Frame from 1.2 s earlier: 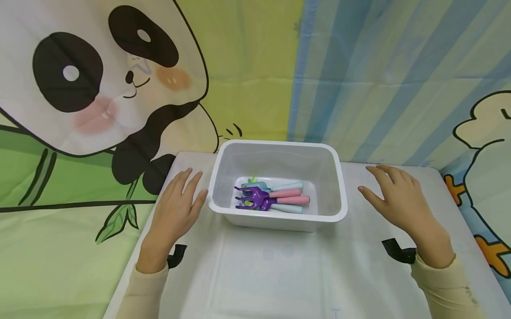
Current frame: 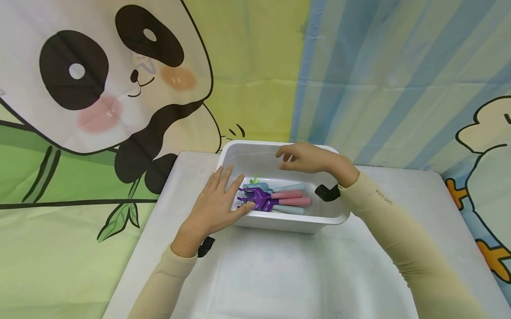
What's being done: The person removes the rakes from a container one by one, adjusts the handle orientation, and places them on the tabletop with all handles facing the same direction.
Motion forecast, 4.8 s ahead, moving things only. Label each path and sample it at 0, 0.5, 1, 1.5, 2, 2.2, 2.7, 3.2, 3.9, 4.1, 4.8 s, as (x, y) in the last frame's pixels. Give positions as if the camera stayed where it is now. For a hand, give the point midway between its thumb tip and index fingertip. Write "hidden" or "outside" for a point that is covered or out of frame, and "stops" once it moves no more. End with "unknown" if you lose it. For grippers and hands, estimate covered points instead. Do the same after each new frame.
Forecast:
purple rake with pink handle: (272, 195) (272, 195) (272, 195) (273, 194) (275, 194) (276, 191) (284, 181) (303, 165) (356, 159) (363, 167) (365, 194)
right hand: (276, 163) (269, 183) (270, 195) (272, 197) (275, 197) (275, 194) (284, 184) (301, 167) (354, 161) (362, 169) (363, 196)

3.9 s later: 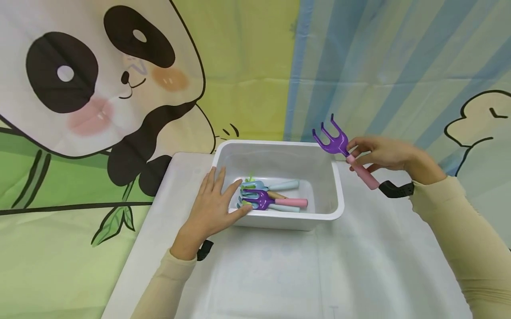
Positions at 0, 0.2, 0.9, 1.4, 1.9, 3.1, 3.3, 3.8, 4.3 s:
purple rake with pink handle: (348, 156) (355, 164) (358, 190) stops
right hand: (347, 158) (354, 165) (356, 192) (354, 193) (356, 194) (322, 153) (304, 153) (275, 166) (270, 183)

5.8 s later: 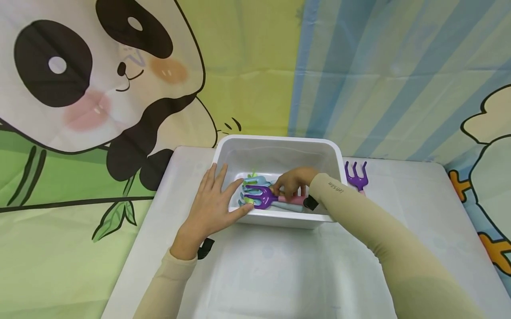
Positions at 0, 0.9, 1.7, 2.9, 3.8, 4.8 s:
purple rake with pink handle: (276, 198) (278, 190) (277, 184) (279, 159) (357, 156) (388, 192)
right hand: (282, 201) (282, 193) (280, 186) (282, 166) (357, 162) (388, 197)

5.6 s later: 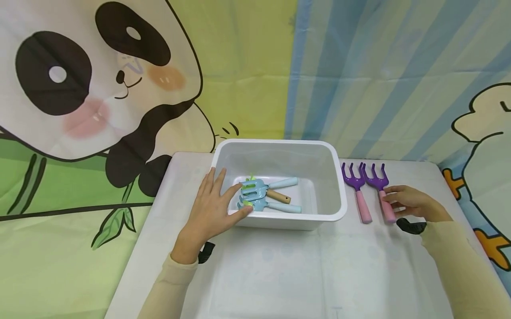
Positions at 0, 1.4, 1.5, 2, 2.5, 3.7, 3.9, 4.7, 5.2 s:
light blue rake: (268, 186) (268, 186) (268, 186) (268, 186) (268, 186) (268, 186) (269, 186) (269, 183) (273, 177)
right hand: (383, 197) (344, 156) (332, 154) (280, 160) (264, 174) (268, 187) (269, 187) (267, 185) (273, 178)

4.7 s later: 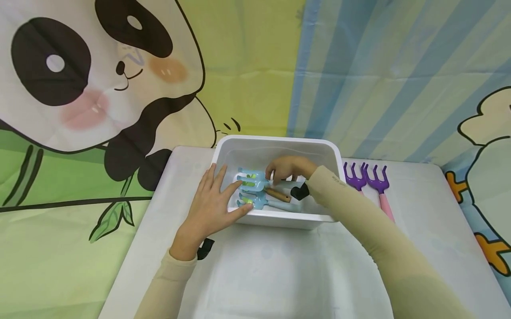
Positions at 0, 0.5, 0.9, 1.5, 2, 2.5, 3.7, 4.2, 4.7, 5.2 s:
light blue rake: (271, 182) (275, 175) (283, 167) (317, 165) (365, 167) (401, 179) hidden hidden (405, 196) (405, 196)
right hand: (268, 184) (274, 176) (283, 169) (319, 169) (365, 170) (400, 181) unknown

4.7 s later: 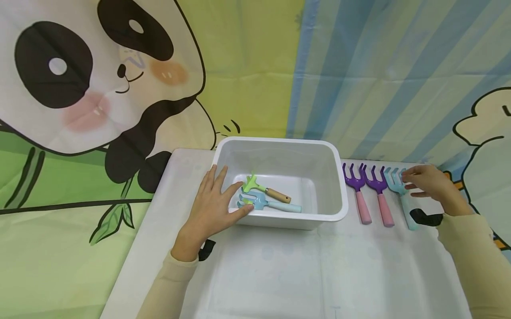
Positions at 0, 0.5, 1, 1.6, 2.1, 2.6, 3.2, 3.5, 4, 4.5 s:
light blue rake: (270, 204) (270, 204) (270, 204) (270, 204) (270, 204) (270, 204) (271, 203) (271, 202) (271, 198) (269, 193)
right hand: (402, 177) (360, 155) (306, 151) (263, 175) (266, 195) (274, 202) (271, 207) (272, 204) (273, 201) (269, 197)

